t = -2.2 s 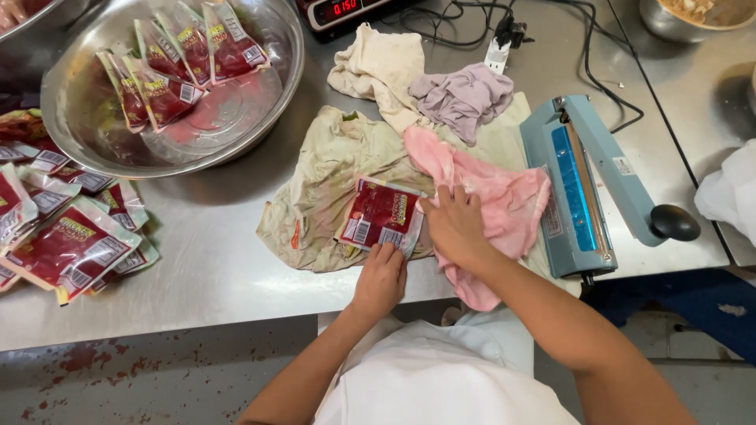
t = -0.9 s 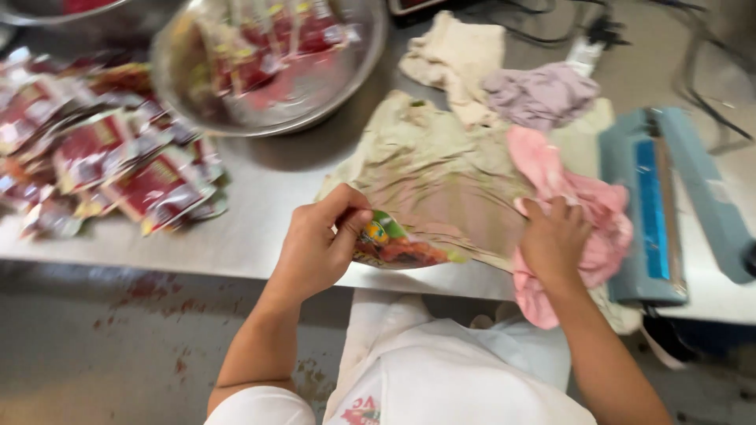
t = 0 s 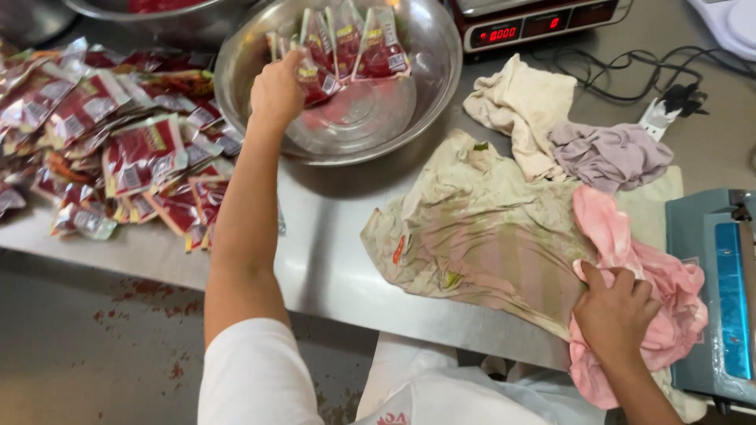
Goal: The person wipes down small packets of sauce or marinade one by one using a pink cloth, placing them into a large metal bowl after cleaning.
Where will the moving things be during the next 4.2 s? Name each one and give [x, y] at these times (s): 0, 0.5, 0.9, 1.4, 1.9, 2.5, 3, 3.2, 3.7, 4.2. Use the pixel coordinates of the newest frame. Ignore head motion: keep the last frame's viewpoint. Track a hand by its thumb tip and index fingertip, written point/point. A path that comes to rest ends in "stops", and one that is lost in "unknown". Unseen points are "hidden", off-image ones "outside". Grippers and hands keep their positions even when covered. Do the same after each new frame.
pink cloth: [644, 289] [644, 282] [642, 291] [637, 292] [637, 292] [637, 292] [637, 292] [637, 292] [634, 286] [614, 310]
red sauce packet: [313, 77] [327, 66] [380, 58] [525, 247] [530, 272] [528, 264] stops
left hand: [281, 85]/[302, 59] [303, 49]/[303, 31] [365, 17]/[376, 18] [534, 241]/[529, 236] [529, 287]/[518, 252] [490, 236]/[494, 239] [482, 244]/[484, 246] [483, 243]/[483, 246] [488, 243]/[489, 236] [492, 237]/[490, 235]
right hand: [594, 291]/[584, 265] [595, 286]/[587, 260] [591, 290]/[597, 263] [535, 228]/[535, 225] [564, 263]/[562, 256] [578, 264]/[578, 263] [570, 272]/[570, 271] [569, 269]/[565, 270] [587, 330]/[592, 309] [588, 274]/[603, 242]

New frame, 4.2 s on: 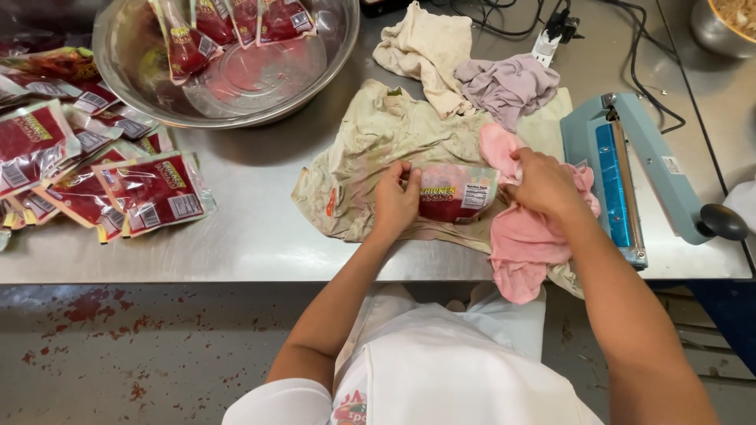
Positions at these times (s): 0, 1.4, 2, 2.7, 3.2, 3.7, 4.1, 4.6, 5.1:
pink cloth: [532, 218] [468, 223] [454, 224] [526, 190] [514, 143] stops
red sauce packet: [455, 192] [436, 197] [441, 193] [448, 189] [449, 164] [598, 272] [597, 201] [592, 182] [584, 185]
blue heat sealer with lever arm: [628, 177] [628, 177] [628, 177] [628, 177] [628, 177] [628, 177] [628, 177] [654, 159] [629, 167]
left hand: [417, 171]/[415, 171] [434, 183]/[433, 185] [438, 191]/[436, 188] [419, 182]/[420, 182] [395, 162]/[372, 142] [563, 269]/[567, 258] [582, 198]/[576, 181] [572, 186]/[562, 171] [560, 187]/[562, 176]
right hand: [505, 190]/[514, 160] [479, 202]/[473, 191] [450, 205]/[428, 160] [521, 177]/[531, 120] [472, 159]/[481, 167] [644, 269]/[637, 291] [644, 201]/[651, 208] [691, 183]/[701, 163] [658, 234]/[657, 219]

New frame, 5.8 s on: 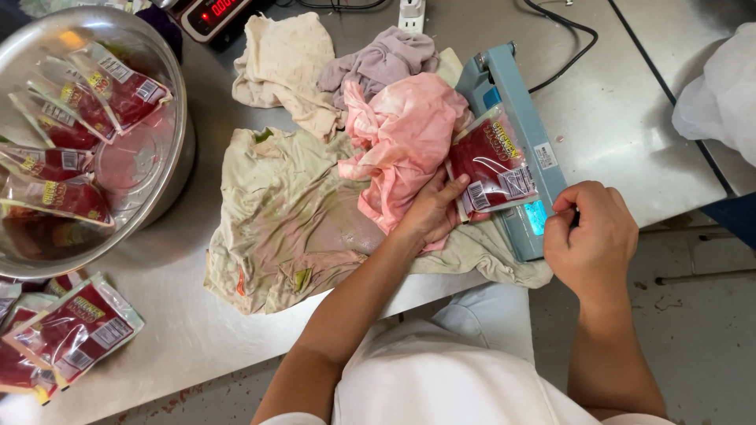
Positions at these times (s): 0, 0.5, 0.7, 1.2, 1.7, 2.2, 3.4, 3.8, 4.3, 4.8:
pink cloth: [402, 142] [402, 142] [402, 142] [402, 142] [402, 142] [402, 142] [376, 206] [368, 218] [373, 215] [384, 233]
red sauce packet: [494, 165] [497, 164] [495, 165] [493, 165] [493, 164] [451, 258] [322, 240] [325, 251] [313, 250] [311, 225]
blue heat sealer with lever arm: [522, 144] [533, 146] [529, 143] [529, 144] [530, 143] [524, 163] [527, 152] stops
left hand: [467, 178]/[471, 162] [470, 180]/[472, 162] [472, 180]/[472, 159] [469, 179]/[470, 160] [469, 177]/[472, 159] [419, 257]/[431, 226] [292, 251]/[294, 254] [295, 258]/[295, 258] stops
right hand: [571, 219]/[563, 211] [591, 200]/[572, 195] [573, 213]/[557, 216] [577, 218]/[558, 218] [575, 215]/[560, 218] [590, 188]/[574, 172] [321, 208]/[304, 189] [319, 243]/[306, 234] [309, 237]/[297, 223] [329, 287]/[328, 272]

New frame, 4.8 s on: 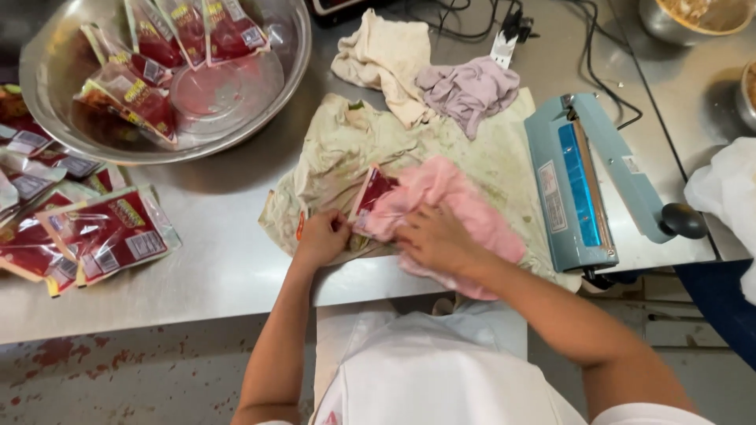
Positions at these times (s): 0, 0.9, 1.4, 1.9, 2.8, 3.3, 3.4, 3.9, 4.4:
pink cloth: [449, 218] [433, 208] [510, 221] [491, 221] [518, 214] [518, 213] [512, 219] [499, 224] [516, 212]
red sauce packet: [373, 198] [365, 199] [394, 207] [393, 206] [387, 202] [390, 201] [389, 202] stops
left hand: [347, 227]/[346, 229] [345, 223]/[345, 227] [348, 223]/[348, 224] [398, 227]/[399, 217] [412, 227]/[410, 227] [415, 220]/[412, 227] [416, 219]/[413, 225] [405, 254]/[405, 251] [408, 254]/[408, 253]
right hand: [396, 250]/[395, 238] [377, 233]/[353, 199] [456, 214]/[447, 188] [437, 244]/[421, 221] [457, 229]/[448, 191] [448, 217]/[438, 207] [439, 241]/[437, 239] [436, 257]/[427, 257] [440, 210]/[425, 203]

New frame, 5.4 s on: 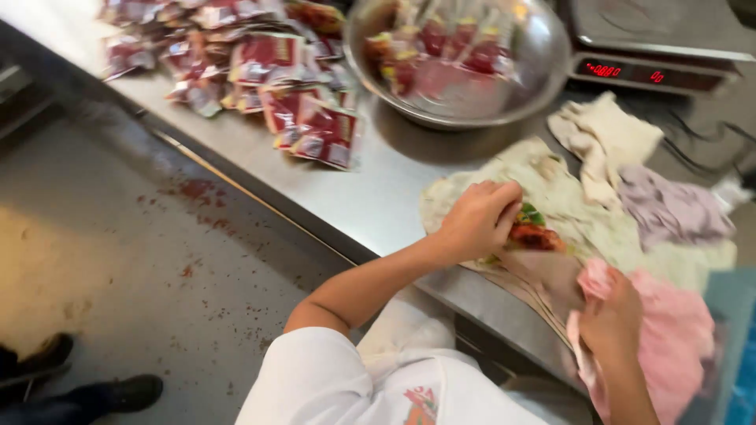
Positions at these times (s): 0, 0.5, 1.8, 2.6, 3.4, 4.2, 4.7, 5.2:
pink cloth: [656, 336] [653, 310] [654, 345] [654, 345] [654, 345] [588, 290] [564, 323] [578, 338]
red sauce packet: [532, 234] outside hidden hidden hidden hidden hidden hidden
red sauce packet: [396, 65] [396, 65] [552, 166] [553, 261] [553, 263] [527, 258] [520, 272] [543, 267]
left hand: [515, 204]/[507, 210] outside [546, 137]/[556, 127] [547, 231]/[551, 233] [524, 222]/[528, 228] [531, 228]/[537, 226] [520, 242]/[524, 248] [525, 238]/[527, 240]
right hand: [597, 298]/[607, 272] [596, 300]/[599, 275] [568, 246]/[597, 224] [587, 275]/[585, 275] [594, 279]/[594, 281] [541, 253]/[591, 224] [512, 268]/[540, 250] [563, 282]/[594, 276]

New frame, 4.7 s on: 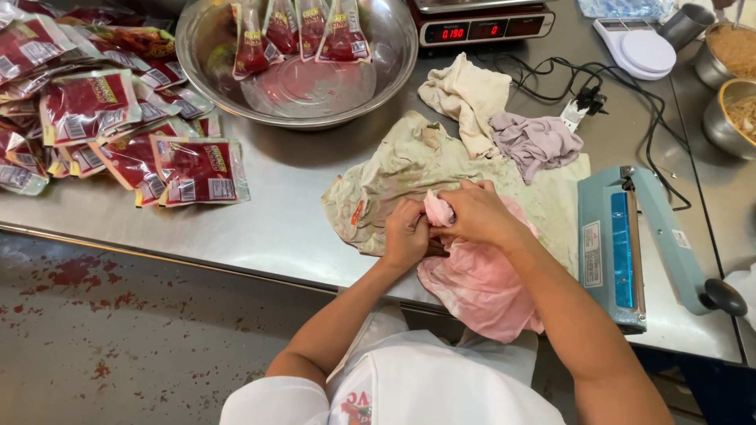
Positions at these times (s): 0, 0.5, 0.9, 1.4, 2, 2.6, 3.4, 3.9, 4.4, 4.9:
pink cloth: [484, 272] [501, 279] [489, 274] [488, 277] [533, 248] [524, 261] [571, 262] [602, 213] stops
red sauce packet: [435, 240] [453, 228] [433, 236] [435, 243] [453, 229] [440, 235] [468, 231] [453, 214] [564, 277] [610, 281]
left hand: [426, 213]/[430, 218] [428, 208]/[430, 209] [427, 212]/[429, 214] [423, 221]/[427, 224] [420, 215]/[426, 216] [431, 214]/[435, 218] [436, 211]/[439, 213] [434, 185]/[439, 186] [528, 268]/[546, 264] [598, 279]/[588, 266]
right hand: [427, 239]/[446, 213] [473, 234]/[495, 219] [426, 249]/[446, 164] [427, 249]/[449, 222] [524, 186]/[551, 159] [437, 234]/[428, 221] [525, 230]/[533, 180] [470, 206]/[475, 205] [606, 277]/[600, 286] [654, 284]/[641, 292]

